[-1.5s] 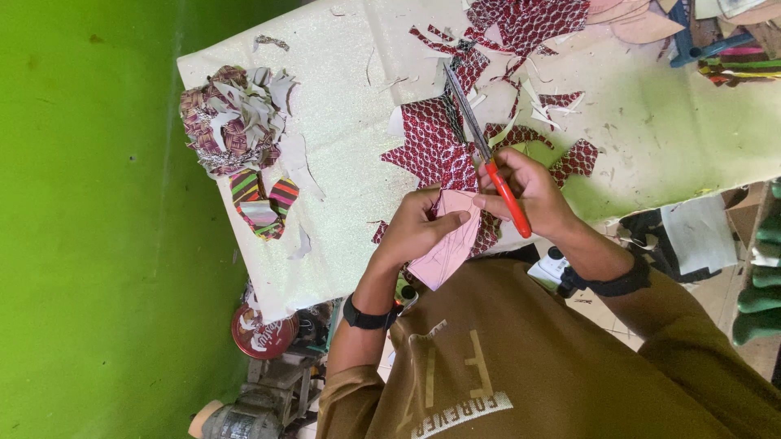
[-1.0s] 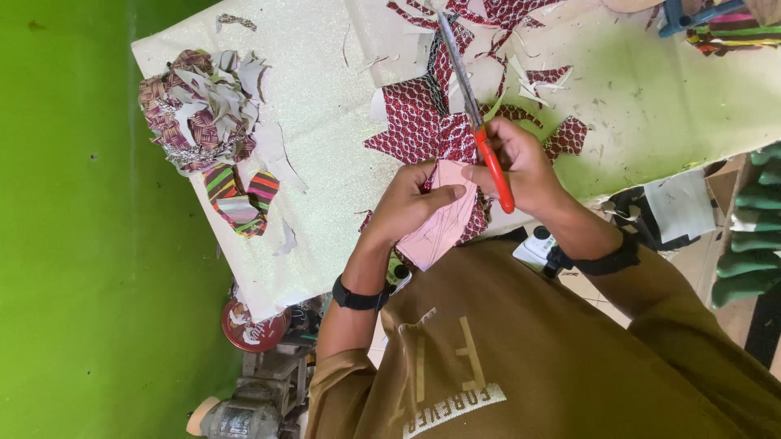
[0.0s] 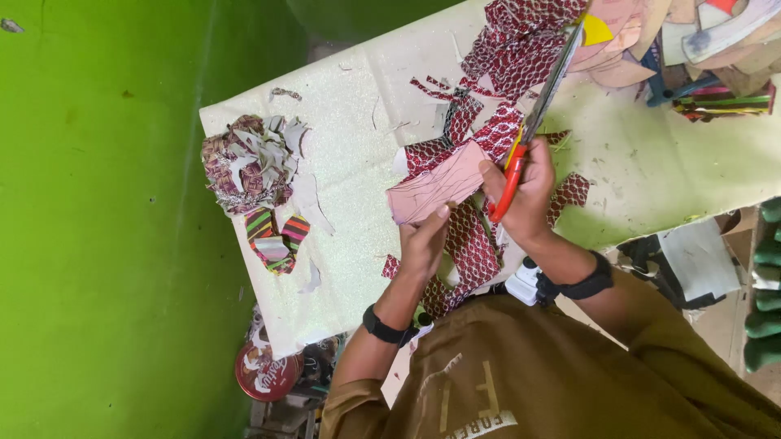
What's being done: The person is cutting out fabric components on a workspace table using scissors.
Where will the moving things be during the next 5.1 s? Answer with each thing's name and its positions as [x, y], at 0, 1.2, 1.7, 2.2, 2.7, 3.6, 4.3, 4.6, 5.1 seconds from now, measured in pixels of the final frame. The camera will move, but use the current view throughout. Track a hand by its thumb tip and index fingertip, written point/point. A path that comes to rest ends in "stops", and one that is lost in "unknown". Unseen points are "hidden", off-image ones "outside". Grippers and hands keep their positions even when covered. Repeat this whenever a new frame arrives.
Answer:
orange-handled scissors: [525, 139] [625, 201] [596, 202] [564, 205] [557, 217] [554, 223] [550, 219] stops
pink template with red patterned fabric: [438, 184] [498, 176] [530, 177] [496, 195] [479, 206] [471, 215] [475, 212] stops
left hand: [444, 210]/[435, 181] [540, 164]/[511, 150] [571, 165]/[532, 152] [536, 180]/[496, 170] [519, 190]/[484, 180] [507, 200]/[480, 189] [511, 200]/[487, 190] [511, 199]/[495, 194] [519, 202]/[500, 195]
right hand: [483, 165]/[508, 154] [651, 236]/[599, 209] [604, 239]/[583, 207] [573, 208]/[560, 229] [571, 252]/[550, 233] [564, 267]/[548, 238] [561, 269]/[545, 233] [557, 264]/[546, 237] [567, 264]/[543, 231]

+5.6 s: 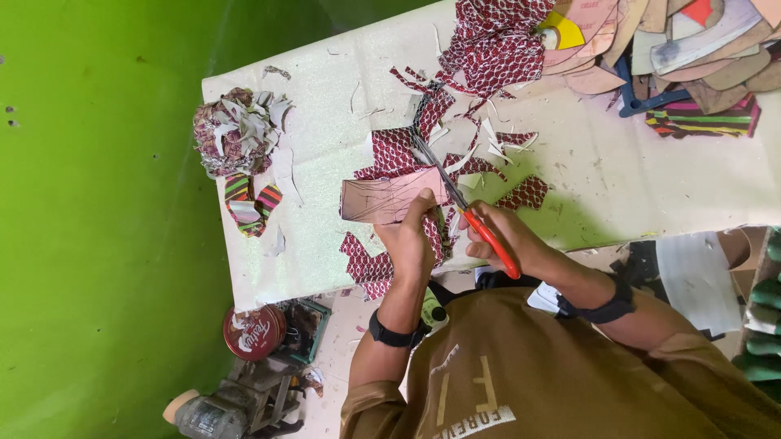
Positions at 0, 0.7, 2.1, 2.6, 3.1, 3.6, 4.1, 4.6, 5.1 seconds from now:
orange-handled scissors: [465, 209] [496, 215] [500, 232] [495, 236] [493, 234] [488, 229] [479, 226] stops
pink template with red patterned fabric: [392, 196] [388, 191] [415, 183] [412, 187] [409, 188] [409, 186] [409, 190] [410, 191] [415, 194]
left hand: [425, 194]/[413, 188] [422, 208]/[418, 201] [439, 214]/[442, 219] [436, 216]/[436, 223] [434, 216]/[439, 219] [434, 215]/[437, 225] [436, 218]/[436, 228] [437, 219]/[437, 229] [441, 224]/[440, 233]
right hand: [463, 251]/[466, 227] [509, 214]/[490, 225] [511, 248]/[499, 252] [509, 280]/[498, 256] [501, 281]/[500, 250] [497, 250]/[494, 250] [496, 282]/[481, 244] stops

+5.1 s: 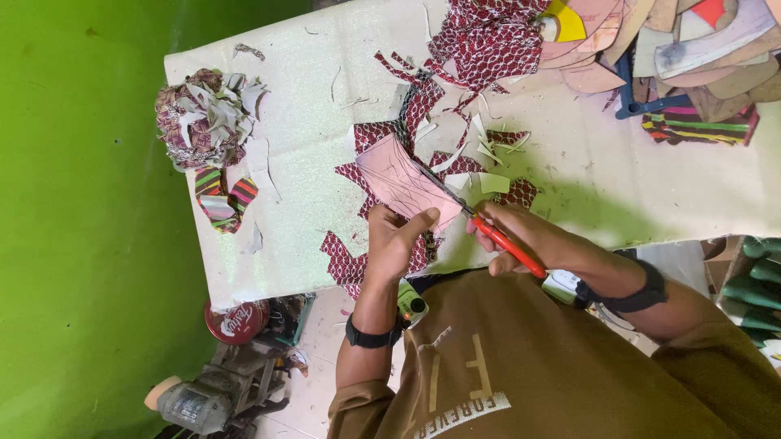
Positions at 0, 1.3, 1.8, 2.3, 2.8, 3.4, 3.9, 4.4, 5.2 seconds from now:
orange-handled scissors: [471, 215] [475, 216] [515, 190] [515, 184] [503, 203] [528, 246] [512, 247] [509, 245] [493, 235]
pink template with red patterned fabric: [404, 183] [407, 186] [417, 186] [464, 194] [459, 214] [411, 225] [418, 225] [426, 225] [437, 219]
left hand: [432, 215]/[431, 224] [436, 218]/[436, 225] [449, 212]/[449, 223] [480, 217]/[482, 217] [454, 204]/[455, 202] [396, 211]/[398, 202] [407, 214]/[410, 214] [417, 214]/[420, 209] [427, 206]/[428, 200]
right hand: [491, 277]/[472, 234] [507, 276]/[475, 233] [497, 239]/[495, 207] [499, 222]/[506, 199] [492, 240]/[498, 213] [544, 233]/[529, 268] [523, 236]/[513, 263] [519, 234]/[514, 268] [499, 259]/[491, 254]

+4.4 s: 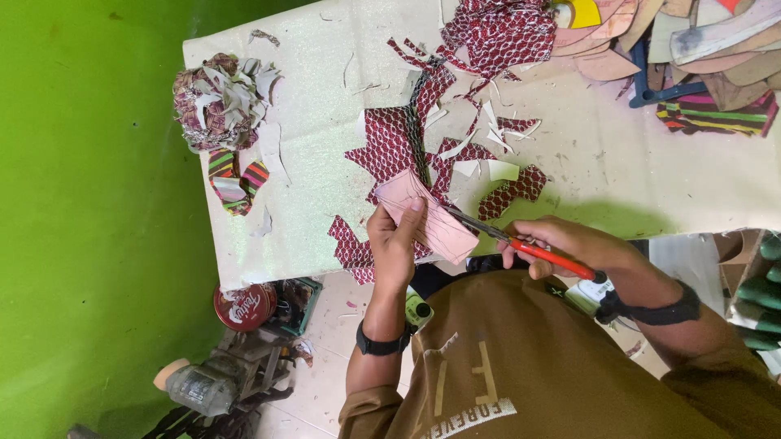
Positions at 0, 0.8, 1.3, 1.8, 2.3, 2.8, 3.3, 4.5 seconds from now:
orange-handled scissors: [509, 240] [493, 229] [486, 232] [484, 237] [487, 242] [489, 241] [481, 208] [391, 161]
pink template with red patterned fabric: [425, 216] [437, 210] [432, 211] [432, 215] [436, 218] [437, 220] [424, 220] [342, 189]
left hand: [416, 204]/[420, 199] [426, 196]/[429, 191] [423, 196]/[425, 196] [421, 199]/[424, 196] [426, 202]/[427, 197] [428, 203]/[432, 205] [415, 206]/[415, 206] [324, 182]/[335, 187]
right hand: [519, 229]/[513, 264] [497, 253]/[489, 248] [483, 270]/[489, 248] [486, 279]/[493, 253] [491, 279]/[493, 258] [486, 279]/[459, 230] [491, 264]/[481, 227] [382, 198]/[390, 180]

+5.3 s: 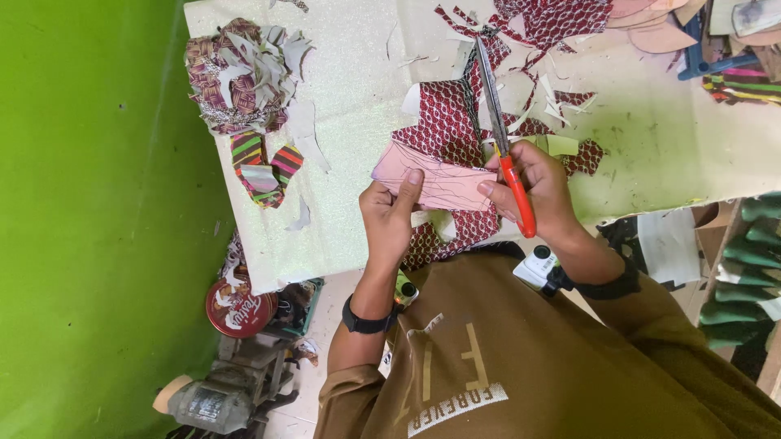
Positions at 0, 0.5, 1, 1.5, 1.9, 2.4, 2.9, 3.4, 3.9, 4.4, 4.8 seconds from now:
orange-handled scissors: [505, 155] [504, 155] [511, 152] [521, 144] [524, 146] [525, 147] [525, 134] [529, 104] [514, 89] [503, 97] [515, 191]
pink template with red patterned fabric: [433, 179] [430, 179] [442, 171] [453, 166] [455, 165] [458, 167] [454, 160] [453, 143] [478, 176] [470, 181] [421, 140]
left hand: [415, 175]/[424, 175] [412, 175]/[416, 175] [417, 162]/[410, 136] [433, 156]/[414, 119] [436, 156]/[416, 118] [437, 153]/[420, 119] [431, 145]/[412, 110] [425, 145]/[393, 117] [473, 207]/[480, 176] [475, 212]/[480, 167] [448, 170]/[420, 121]
right hand: [482, 186]/[494, 167] [481, 187]/[491, 167] [491, 183]/[500, 161] [501, 176]/[511, 158] [505, 177]/[514, 160] [507, 180]/[515, 161] [504, 175]/[512, 156] [499, 148]/[516, 126] [497, 130]/[511, 108] [490, 141]/[498, 114] [517, 223]/[493, 190]

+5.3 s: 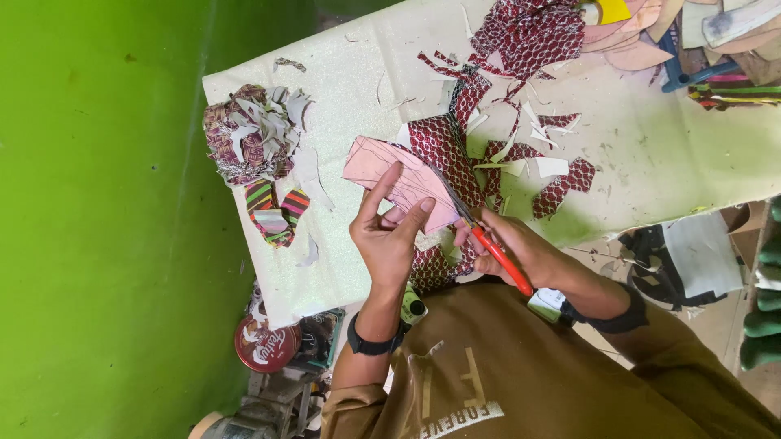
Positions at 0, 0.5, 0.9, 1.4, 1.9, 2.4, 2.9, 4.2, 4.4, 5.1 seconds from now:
orange-handled scissors: [473, 226] [485, 228] [512, 227] [553, 228] [593, 236] [604, 236] [624, 236] [658, 191] [646, 196] [611, 228]
pink template with red patterned fabric: [402, 183] [414, 187] [446, 184] [497, 181] [534, 189] [535, 197] [551, 199] [606, 214] [590, 221] [555, 218]
left hand: [425, 203]/[397, 168] [439, 206]/[406, 172] [470, 203]/[438, 168] [521, 201]/[496, 164] [561, 218]/[538, 179] [562, 223]/[540, 187] [577, 227]/[556, 190] [616, 233]/[554, 189] [592, 226]/[549, 190] [548, 210]/[546, 200]
right hand: [470, 260]/[460, 229] [487, 267]/[476, 239] [514, 261]/[507, 236] [558, 262]/[549, 234] [592, 276]/[592, 255] [632, 290]/[597, 254] [657, 284]/[618, 254] [630, 231]/[640, 206] [626, 237]/[631, 211] [627, 217]/[610, 245]

